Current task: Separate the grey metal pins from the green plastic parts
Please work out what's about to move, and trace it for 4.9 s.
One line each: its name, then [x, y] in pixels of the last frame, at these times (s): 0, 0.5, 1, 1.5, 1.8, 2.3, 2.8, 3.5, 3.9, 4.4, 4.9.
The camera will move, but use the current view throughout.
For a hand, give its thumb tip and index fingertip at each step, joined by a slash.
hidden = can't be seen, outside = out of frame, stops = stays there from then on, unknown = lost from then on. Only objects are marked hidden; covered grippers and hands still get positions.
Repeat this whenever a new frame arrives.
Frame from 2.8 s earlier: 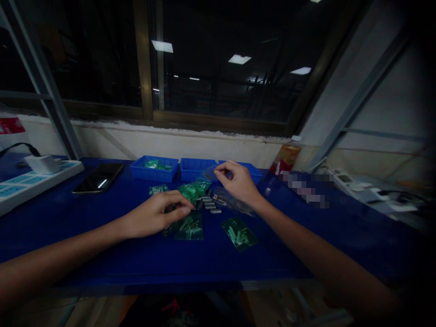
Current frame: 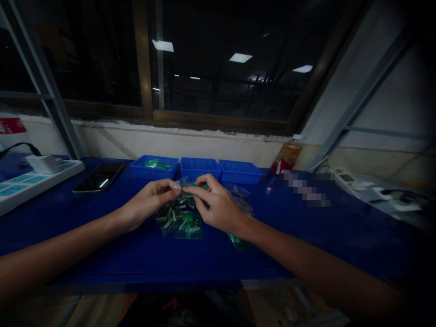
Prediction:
small clear plastic bag: [184, 187] [189, 196] [183, 195] [188, 195] [191, 192] [185, 191] [187, 200] [183, 197] [182, 193] [190, 189] [184, 191]
left hand: [182, 190]/[180, 193] [177, 202]/[187, 200] [179, 183]/[181, 201] [182, 201]/[187, 197] [184, 201]/[187, 200] [181, 190]/[180, 192] [172, 192]/[181, 198] [177, 182]/[187, 199] [172, 194]/[178, 195] [175, 199]/[187, 198] [181, 189]/[180, 189]
right hand: [198, 197]/[184, 191] [192, 190]/[194, 196] [192, 203]/[187, 205] [192, 189]/[190, 202] [197, 190]/[190, 190] [200, 198]/[186, 196] [188, 204]/[189, 210] [197, 201]/[186, 196] [189, 199]/[185, 199] [199, 186]/[200, 188] [195, 202]/[187, 198]

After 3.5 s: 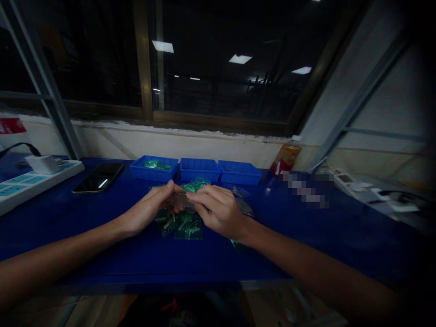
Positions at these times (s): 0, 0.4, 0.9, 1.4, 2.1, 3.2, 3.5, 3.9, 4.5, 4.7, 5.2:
small clear plastic bag: [183, 198] [182, 193] [190, 190] [184, 192] [217, 160] hidden hidden hidden hidden hidden hidden
small clear plastic bag: hidden hidden hidden hidden hidden [213, 178] [203, 185] [192, 191] [186, 196] [185, 198] [189, 195]
left hand: [177, 183]/[187, 200] [172, 194]/[178, 196] [175, 199]/[187, 199] [181, 190]/[180, 190] [185, 205]/[186, 202] [185, 224]/[192, 215] [187, 220]/[192, 215] [184, 195]/[189, 209] [182, 195]/[180, 197] stops
right hand: [197, 201]/[186, 196] [189, 200]/[185, 199] [199, 186]/[200, 188] [195, 203]/[187, 198] [227, 164]/[225, 165] [219, 180]/[215, 177] [210, 185]/[204, 177] [203, 197]/[196, 200] [196, 204]/[185, 203] [191, 208]/[185, 204] [194, 191]/[193, 210]

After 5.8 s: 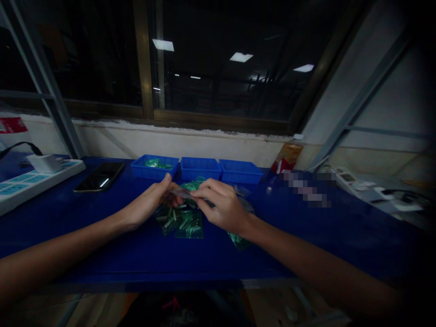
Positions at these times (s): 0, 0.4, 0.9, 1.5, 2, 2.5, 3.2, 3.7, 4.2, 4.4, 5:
left hand: [173, 177]/[186, 199] [180, 194]/[181, 195] [181, 201]/[188, 202] [185, 194]/[183, 207] [182, 205]/[186, 205] [183, 201]/[183, 201] [183, 197]/[184, 198] stops
right hand: [197, 198]/[191, 198] [190, 201]/[186, 199] [191, 196]/[191, 202] [195, 204]/[189, 205] [190, 208]/[189, 207] [189, 204]/[192, 203] [188, 201]/[195, 201] [193, 202]/[195, 202] [192, 201]/[192, 202] [192, 203]/[191, 203] [191, 199]/[201, 200]

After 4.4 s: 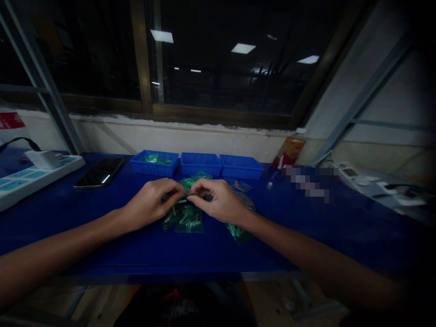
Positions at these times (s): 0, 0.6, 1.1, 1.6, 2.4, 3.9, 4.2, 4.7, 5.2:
small clear plastic bag: [187, 194] [188, 191] [189, 190] [188, 190] [191, 184] [188, 188] [187, 186] [190, 190] [190, 197]
left hand: [182, 195]/[184, 196] [182, 192]/[182, 194] [184, 194]/[186, 190] [185, 192]/[185, 193] [181, 187]/[186, 187] [181, 183]/[183, 195] [184, 185]/[182, 191] [180, 190]/[183, 190] [179, 194]/[189, 196]
right hand: [191, 198]/[191, 198] [191, 194]/[201, 195] [195, 192]/[200, 192] [191, 196]/[198, 195] [198, 182]/[203, 184] [195, 189]/[191, 189] [196, 194]/[185, 188] [196, 179]/[194, 203] [191, 188]/[190, 192]

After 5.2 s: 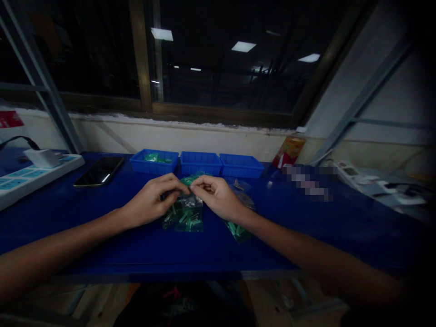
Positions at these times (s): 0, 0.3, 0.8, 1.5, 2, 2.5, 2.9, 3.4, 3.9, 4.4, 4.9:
small clear plastic bag: [190, 196] [187, 191] [188, 181] [188, 191] [188, 191] [185, 190] [182, 188] [184, 186] [189, 198] [188, 197] [189, 191]
left hand: [179, 193]/[189, 195] [184, 184]/[181, 201] [185, 184]/[182, 188] [182, 191]/[182, 192] [182, 192]/[187, 190] [185, 187]/[182, 194] [187, 190]/[186, 193] [184, 187]/[181, 189] [181, 193]/[186, 194] [177, 195]/[188, 194] [185, 187]/[187, 194]
right hand: [191, 187]/[190, 191] [195, 189]/[189, 188] [195, 196]/[185, 194] [194, 181]/[192, 201] [194, 187]/[195, 191] [192, 195]/[191, 192] [194, 198]/[189, 196] [192, 193]/[192, 190] [189, 187]/[189, 199] [192, 190]/[192, 193] [194, 190]/[193, 190]

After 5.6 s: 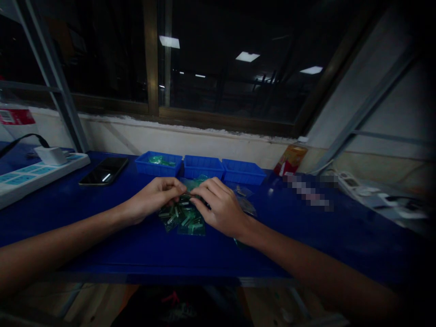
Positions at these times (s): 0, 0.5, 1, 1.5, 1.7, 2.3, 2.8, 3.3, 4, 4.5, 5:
small clear plastic bag: [188, 193] [196, 195] [190, 194] [187, 192] [185, 196] [193, 198] [189, 198] [188, 199] [191, 182] [193, 187] [191, 191]
left hand: [187, 187]/[182, 194] [183, 195]/[186, 197] [186, 196]/[191, 192] [188, 186]/[188, 198] [187, 185]/[180, 200] [193, 193]/[192, 204] [189, 194]/[186, 200] [189, 201]/[187, 203] [186, 184]/[182, 182] [188, 189]/[185, 187] [188, 195]/[184, 196]
right hand: [195, 199]/[192, 196] [204, 180]/[194, 199] [196, 195]/[193, 191] [194, 204]/[186, 192] [192, 209]/[184, 195] [202, 202]/[191, 198] [197, 205]/[192, 202] [193, 206]/[189, 205] [192, 194]/[191, 199] [196, 190]/[197, 193] [193, 196]/[194, 198]

